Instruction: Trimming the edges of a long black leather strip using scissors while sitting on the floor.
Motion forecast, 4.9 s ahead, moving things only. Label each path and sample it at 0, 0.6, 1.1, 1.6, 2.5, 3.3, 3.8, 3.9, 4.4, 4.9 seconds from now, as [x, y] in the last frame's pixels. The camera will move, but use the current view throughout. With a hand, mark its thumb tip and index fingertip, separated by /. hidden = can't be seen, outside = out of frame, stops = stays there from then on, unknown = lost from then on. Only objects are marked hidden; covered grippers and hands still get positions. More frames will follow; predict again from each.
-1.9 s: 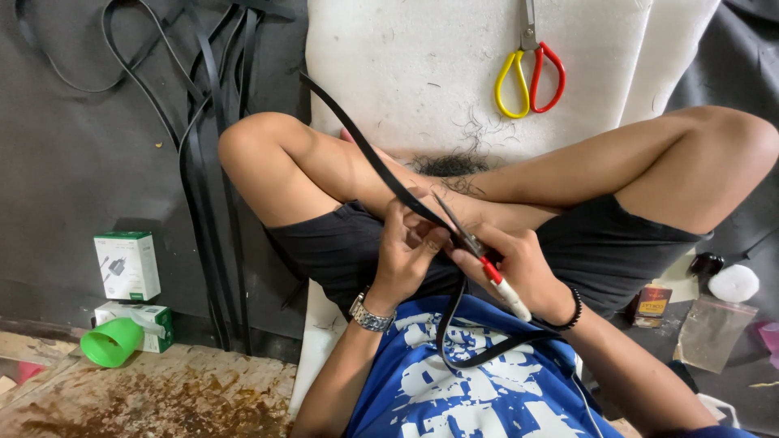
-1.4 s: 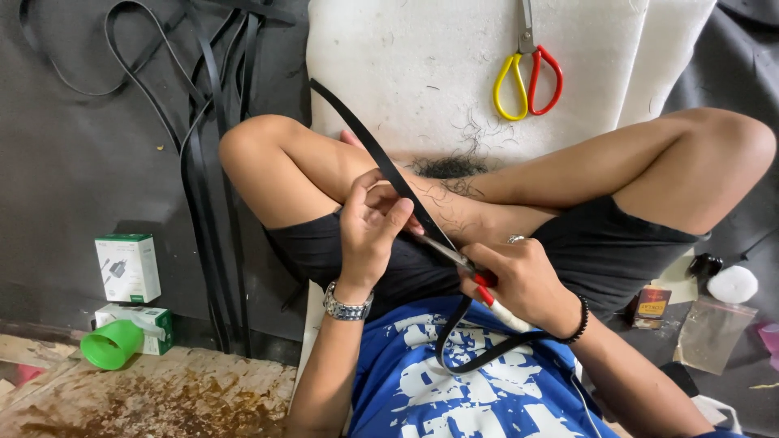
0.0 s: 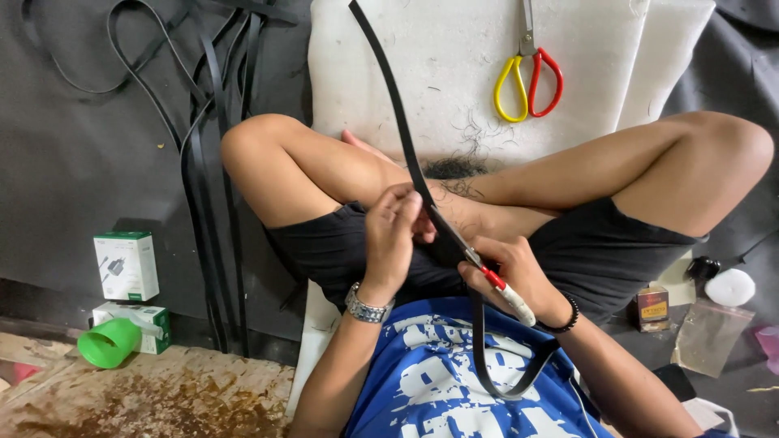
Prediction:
red scissors with white-wrapped handles: [484, 270] [490, 269] [509, 248] [479, 260] [483, 259] [490, 256] [479, 256] stops
left hand: [424, 200]/[425, 189] [437, 206]/[438, 197] [416, 203]/[410, 186] [424, 206]/[409, 190] [439, 226]/[424, 208] [398, 197]/[385, 176] [427, 209]/[414, 198] [427, 209]/[414, 197] [435, 217]/[418, 194] [440, 220]/[426, 189]
right hand: [462, 266]/[471, 270] [464, 264]/[475, 270] [479, 241]/[487, 246] [468, 262]/[485, 259] [473, 256]/[488, 253] [472, 253]/[488, 247] [474, 251]/[480, 246] [477, 252]/[481, 246] [475, 251]/[481, 246] [460, 253]/[466, 246]

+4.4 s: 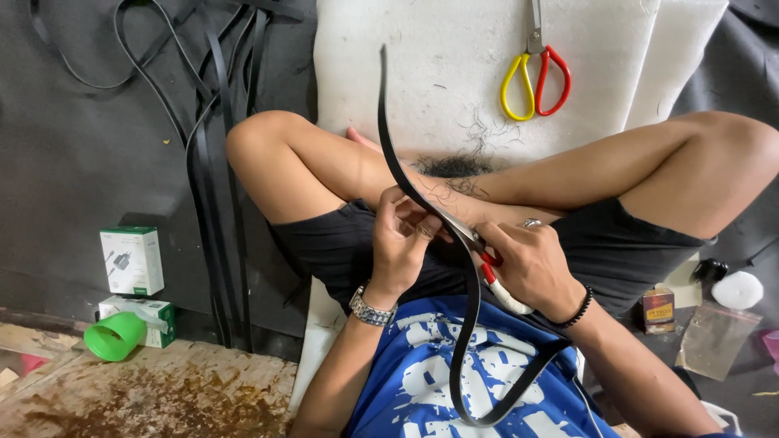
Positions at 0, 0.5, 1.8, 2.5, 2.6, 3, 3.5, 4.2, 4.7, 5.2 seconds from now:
red scissors with white-wrapped handles: [483, 253] [485, 257] [484, 255] [485, 250] [486, 250] [487, 251] [495, 259] [486, 261] [479, 254] [505, 234]
left hand: [437, 215]/[420, 192] [442, 218]/[429, 187] [434, 208]/[422, 189] [444, 220]/[435, 191] [445, 220]/[435, 192] [454, 228]/[441, 197] [448, 219]/[434, 187] [408, 188]/[388, 172] [427, 200]/[406, 186] [404, 197]/[388, 186]
right hand: [477, 250]/[483, 245] [463, 251]/[469, 245] [470, 254]/[482, 241] [484, 246]/[483, 235] [484, 245]/[482, 234] [485, 245]/[484, 234] [467, 251]/[478, 250] [468, 257]/[478, 244] [461, 248]/[474, 234] [475, 238]/[482, 234]

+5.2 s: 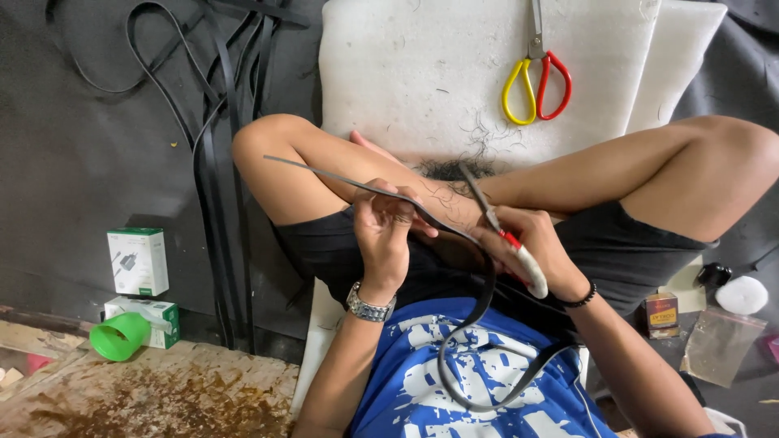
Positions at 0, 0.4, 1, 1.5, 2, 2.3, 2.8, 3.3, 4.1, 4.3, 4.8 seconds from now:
black leather strip: [472, 319] [471, 331] [469, 337] [469, 338] [468, 337] [469, 337] [467, 337] [465, 337] [459, 338] stops
red scissors with white-wrapped handles: [505, 236] [469, 264] [462, 255] [463, 251] [474, 249] [480, 248] [485, 249] [484, 248] [489, 241] [489, 241] [492, 250]
left hand: [404, 199]/[388, 188] [396, 194]/[380, 185] [403, 194]/[388, 192] [406, 193]/[390, 190] [421, 196]/[406, 185] [424, 202]/[411, 177] [438, 211]/[429, 176] [441, 213]/[433, 177] [456, 224]/[453, 187] [455, 225]/[452, 188] [447, 213]/[447, 192]
right hand: [475, 240]/[483, 236] [445, 258]/[458, 238] [455, 252]/[458, 231] [459, 248]/[463, 232] [466, 247]/[470, 229] [472, 243]/[477, 231] [471, 243]/[476, 229] [475, 242]/[479, 227] [475, 239]/[483, 226] [479, 238]/[482, 227] [469, 242]/[476, 244]

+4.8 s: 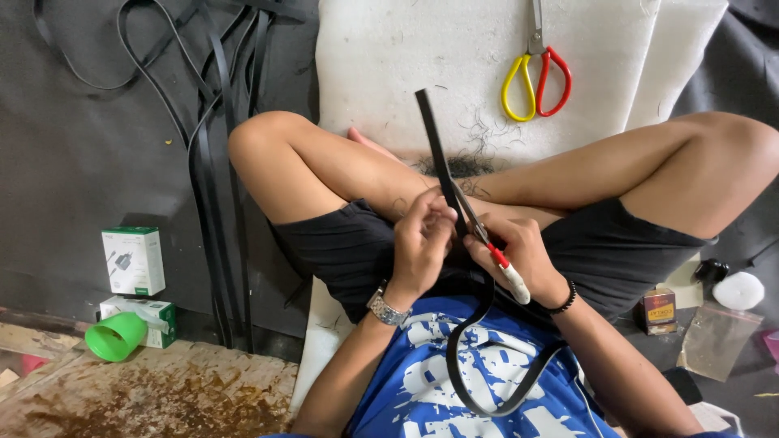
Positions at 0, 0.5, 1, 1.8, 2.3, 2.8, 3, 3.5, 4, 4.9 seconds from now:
red scissors with white-wrapped handles: [492, 248] [489, 240] [480, 245] [481, 243] [481, 241] [482, 239] [483, 239] [485, 235] [489, 232] [506, 214]
left hand: [447, 212]/[447, 190] [401, 177]/[397, 169] [428, 190]/[423, 185] [432, 198]/[386, 148] [438, 203]/[391, 151] [447, 211]/[402, 156] [451, 214]/[409, 159] [461, 223]/[423, 166] [462, 227]/[430, 171] [447, 222]/[411, 164]
right hand: [468, 240]/[476, 243] [466, 239]/[476, 228] [466, 236]/[472, 226] [470, 237]/[474, 225] [472, 235]/[476, 221] [474, 235]/[482, 225] [479, 236]/[486, 227] [480, 231]/[486, 225] [483, 229]/[487, 220] [499, 213]/[517, 199]

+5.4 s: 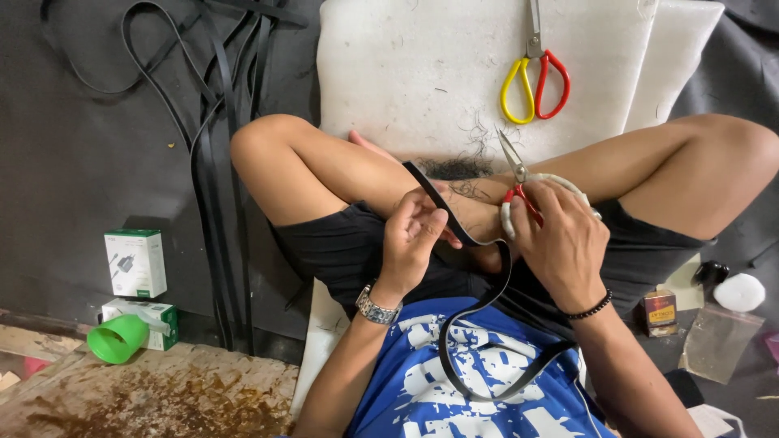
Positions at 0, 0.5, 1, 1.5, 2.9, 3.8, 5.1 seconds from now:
black leather strip: [443, 347] [452, 348] [455, 347] [502, 318] [429, 213] [398, 155] outside
red scissors with white-wrapped handles: [526, 189] [541, 199] stops
left hand: [444, 213]/[445, 186] [422, 201]/[440, 177] [455, 222]/[456, 196] [309, 170]/[307, 155] [283, 170]/[289, 167] [186, 206]/[196, 191] outside
right hand: [512, 201]/[522, 186] [478, 222]/[466, 244] [480, 224]/[469, 246] [484, 232]/[483, 262] [497, 246]/[482, 253] [562, 222]/[552, 228] outside

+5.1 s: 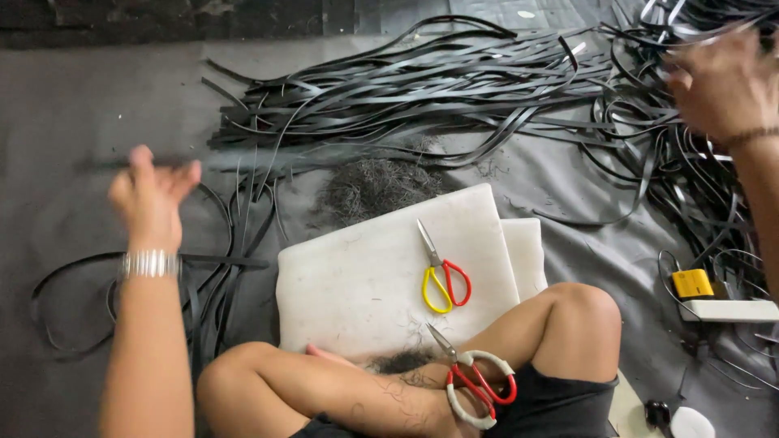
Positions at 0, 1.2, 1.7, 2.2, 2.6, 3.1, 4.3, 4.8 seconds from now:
red scissors with white-wrapped handles: [469, 375] [469, 375] [469, 375] [469, 375] [469, 375] [469, 375] [469, 375] [452, 285]
black leather strip: [219, 244] [219, 244] [204, 182] [19, 248] [196, 203] [204, 217] [362, 200] [320, 205]
left hand: [136, 158]/[155, 161] [222, 238]/[220, 227] [220, 296]/[213, 294] [120, 275]/[141, 258] [252, 211]/[262, 196] [236, 204]/[240, 193] [386, 290]/[393, 284] [364, 298]/[350, 275]
right hand: [680, 72]/[684, 56] [522, 198]/[528, 168] [519, 200]/[524, 173] [403, 234]/[393, 216] [318, 317]/[302, 321] [381, 336]/[363, 337] [404, 310]/[389, 329] [447, 306]/[453, 272]

